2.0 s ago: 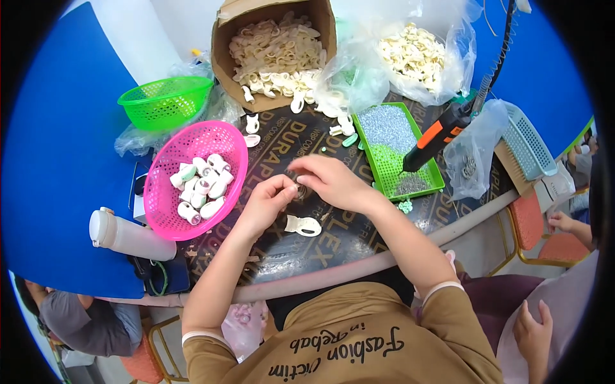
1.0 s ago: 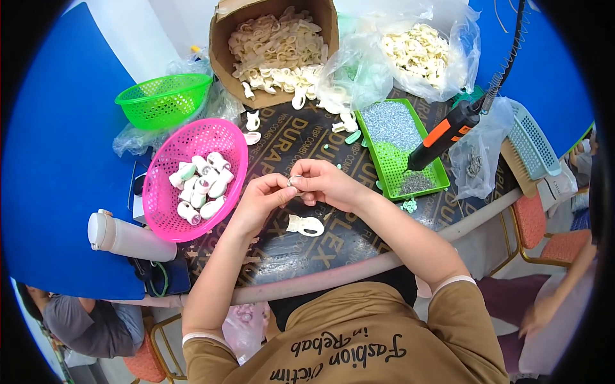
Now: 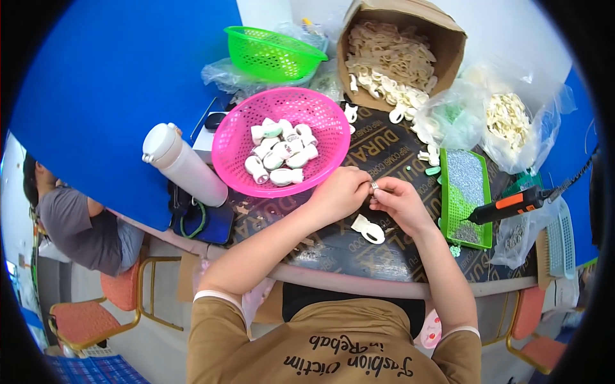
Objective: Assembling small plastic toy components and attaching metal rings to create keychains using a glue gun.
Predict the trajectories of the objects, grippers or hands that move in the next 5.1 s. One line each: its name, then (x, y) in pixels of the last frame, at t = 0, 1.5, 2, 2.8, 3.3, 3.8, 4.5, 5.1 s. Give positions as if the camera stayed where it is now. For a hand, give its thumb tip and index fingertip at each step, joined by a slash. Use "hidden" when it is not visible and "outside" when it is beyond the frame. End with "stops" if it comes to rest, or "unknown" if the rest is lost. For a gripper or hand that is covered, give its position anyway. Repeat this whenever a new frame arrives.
small metal rings: (373, 186) (493, 266) hidden hidden hidden hidden hidden hidden
clear bag of metal rings: (519, 235) (519, 235) (522, 237) (533, 239) (532, 233) (530, 237) stops
left hand: (367, 184)/(366, 184) (376, 199)/(380, 197) (378, 198)/(380, 195) (377, 200)/(381, 198) (373, 199)/(376, 196) (380, 204)/(380, 201) (382, 206)/(383, 202) (377, 204)/(380, 201)
right hand: (377, 190)/(372, 188) (503, 253)/(492, 255) (528, 234)/(528, 228) (506, 212)/(506, 210) (491, 199)/(495, 191) (499, 200)/(502, 201) (498, 207)/(501, 202) (500, 215)/(498, 211)

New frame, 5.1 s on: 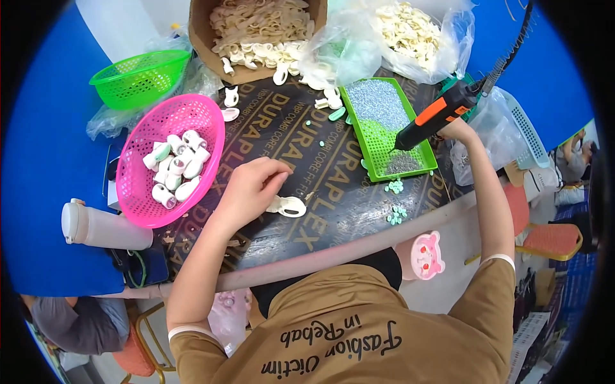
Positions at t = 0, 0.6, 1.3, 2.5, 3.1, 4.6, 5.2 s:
green rectangular parts tray: (387, 128) (387, 128) (387, 128) (387, 128) (387, 128) (390, 108) (387, 108)
left hand: (284, 177)/(287, 171) (282, 173)/(286, 169) (294, 174)/(297, 170) (127, 55)/(116, 52) (311, 124)/(312, 124) (366, 129)/(364, 110) (414, 187)/(424, 171)
right hand: (439, 129)/(436, 126) (442, 132)/(442, 133) (457, 170)/(453, 164) (351, 176)/(346, 171) (432, 188)/(427, 186) (431, 137)/(430, 133) (423, 138)/(423, 132)

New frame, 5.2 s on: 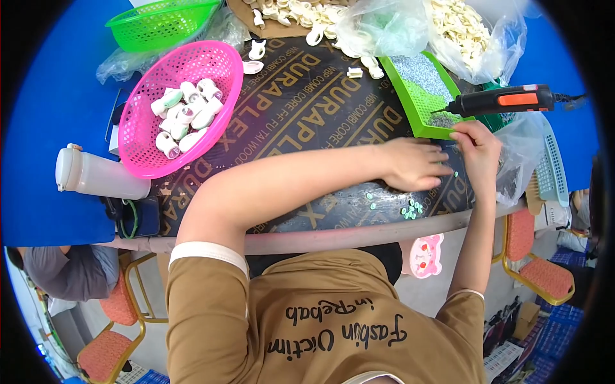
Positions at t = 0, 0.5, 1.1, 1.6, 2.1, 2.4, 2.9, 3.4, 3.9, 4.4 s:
white plastic toy shell: (294, 174) (294, 174) (305, 180) (324, 134) (296, 130) (299, 133) (303, 143) (307, 153) (313, 166) (318, 170)
small white plastic insert: (355, 72) (355, 72) (355, 72) (355, 72) (355, 72) (355, 72) (355, 72) (355, 72) (349, 75) (335, 84)
bunch of mint green plastic pieces: (411, 204) (403, 204) (393, 205) stops
left hand: (435, 183)/(448, 169) (444, 216)/(457, 201) (301, 194)/(313, 170) (319, 145)/(323, 132) (313, 144)/(307, 133) (306, 154)/(305, 142) (311, 156)/(310, 145) (320, 161)/(316, 149) (323, 171)/(326, 162) (321, 158)/(331, 148)
right hand: (456, 134)/(457, 129) (439, 146)/(439, 141) (437, 196)/(433, 184) (355, 152)/(348, 140) (323, 138)/(317, 126) (321, 153)/(317, 139) (328, 154)/(322, 142) (331, 159)/(324, 146) (355, 78)/(354, 72) (349, 97)/(325, 64)

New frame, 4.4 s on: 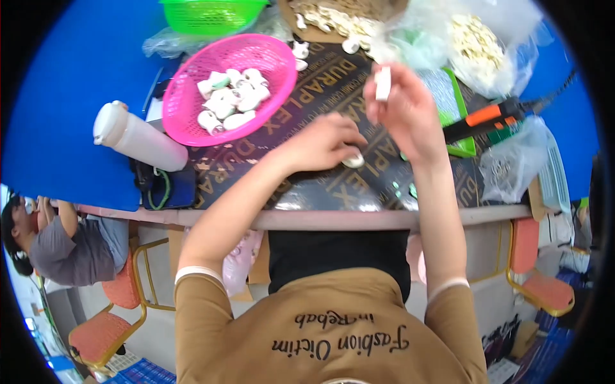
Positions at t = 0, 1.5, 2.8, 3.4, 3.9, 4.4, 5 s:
white plastic toy shell: (353, 158) (351, 146) (345, 118) (342, 108) (349, 110) (347, 107) (343, 110)
small white plastic insert: (383, 84) (372, 108) (371, 135) (363, 131) stops
clear bag of green parts: (418, 43) (418, 43) (418, 43) (418, 43) (418, 43) (432, 30) (424, 30)
left hand: (354, 149)/(362, 142) (360, 107)/(366, 101) (342, 109)/(350, 116) (350, 108)/(347, 116) (363, 109)/(359, 120) (359, 107)/(357, 116) (347, 107)/(347, 117)
right hand: (393, 95)/(376, 69) (375, 117)/(375, 104) (375, 126)/(374, 126) (358, 77)/(358, 65) (544, 88)/(542, 75) (469, 22)/(466, 29) (411, 96)/(409, 94)

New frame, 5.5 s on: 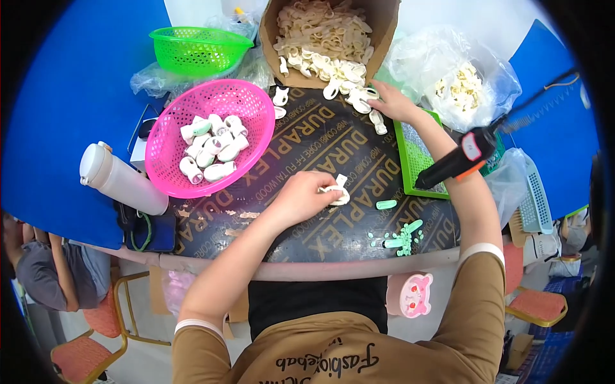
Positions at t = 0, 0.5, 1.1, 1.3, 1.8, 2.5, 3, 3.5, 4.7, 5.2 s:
white plastic toy shell: (335, 194) (340, 202) (339, 201) (335, 198) (324, 175) (321, 164) (514, 108) hidden hidden hidden
white plastic toy shell: (378, 121) (378, 121) (365, 133) (362, 120) (350, 126) (332, 170) (518, 105) hidden hidden hidden
small white plastic insert: (341, 180) (341, 180) (341, 180) (341, 180) (341, 180) (341, 180) (341, 180) hidden hidden (319, 167)
left hand: (340, 194)/(334, 190) (344, 203)/(339, 196) (339, 191)/(336, 190) (336, 188)/(334, 189) (321, 163)/(324, 172) (310, 150)/(341, 145) (328, 164)/(339, 169) (337, 199)/(352, 188) (329, 172)/(332, 166) (323, 167)/(326, 161)
right hand: (368, 101)/(370, 81) (451, 87)/(435, 76) (376, 142)/(373, 131) (366, 121)/(359, 116) (354, 129)/(353, 121) (313, 183)/(335, 153) (509, 118)/(529, 116) (457, 215)/(474, 207) (244, 208)/(228, 186) (347, 165)/(346, 148)

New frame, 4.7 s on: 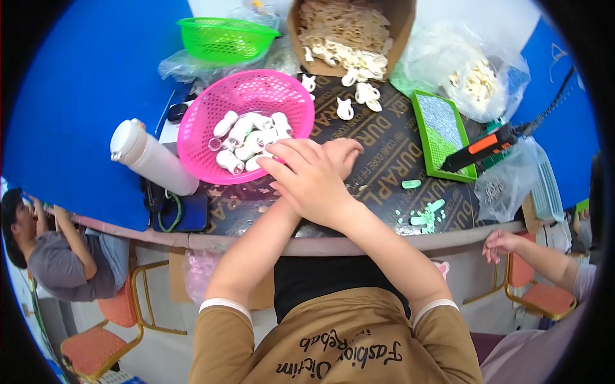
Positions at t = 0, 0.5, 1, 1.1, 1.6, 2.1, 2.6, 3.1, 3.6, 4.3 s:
small white plastic insert: hidden (351, 149) (354, 153) (359, 154) (365, 151) (364, 153) (370, 154) stops
left hand: (360, 154)/(363, 149) (356, 149)/(358, 143) (361, 159)/(360, 134) (362, 160)/(364, 138) (359, 149)/(362, 147) (362, 147)/(359, 155) (367, 149)/(366, 163) (361, 143)/(364, 160) (361, 144)/(361, 148) (367, 154)/(363, 156)
right hand: (284, 183)/(271, 160) (379, 147)/(377, 132) (361, 156)/(359, 151) (363, 157)/(363, 151) (365, 155)/(368, 146) (370, 151)/(367, 146) (381, 144)/(374, 151) (383, 146)/(375, 152) (376, 155)/(381, 147) (374, 158)/(381, 145)

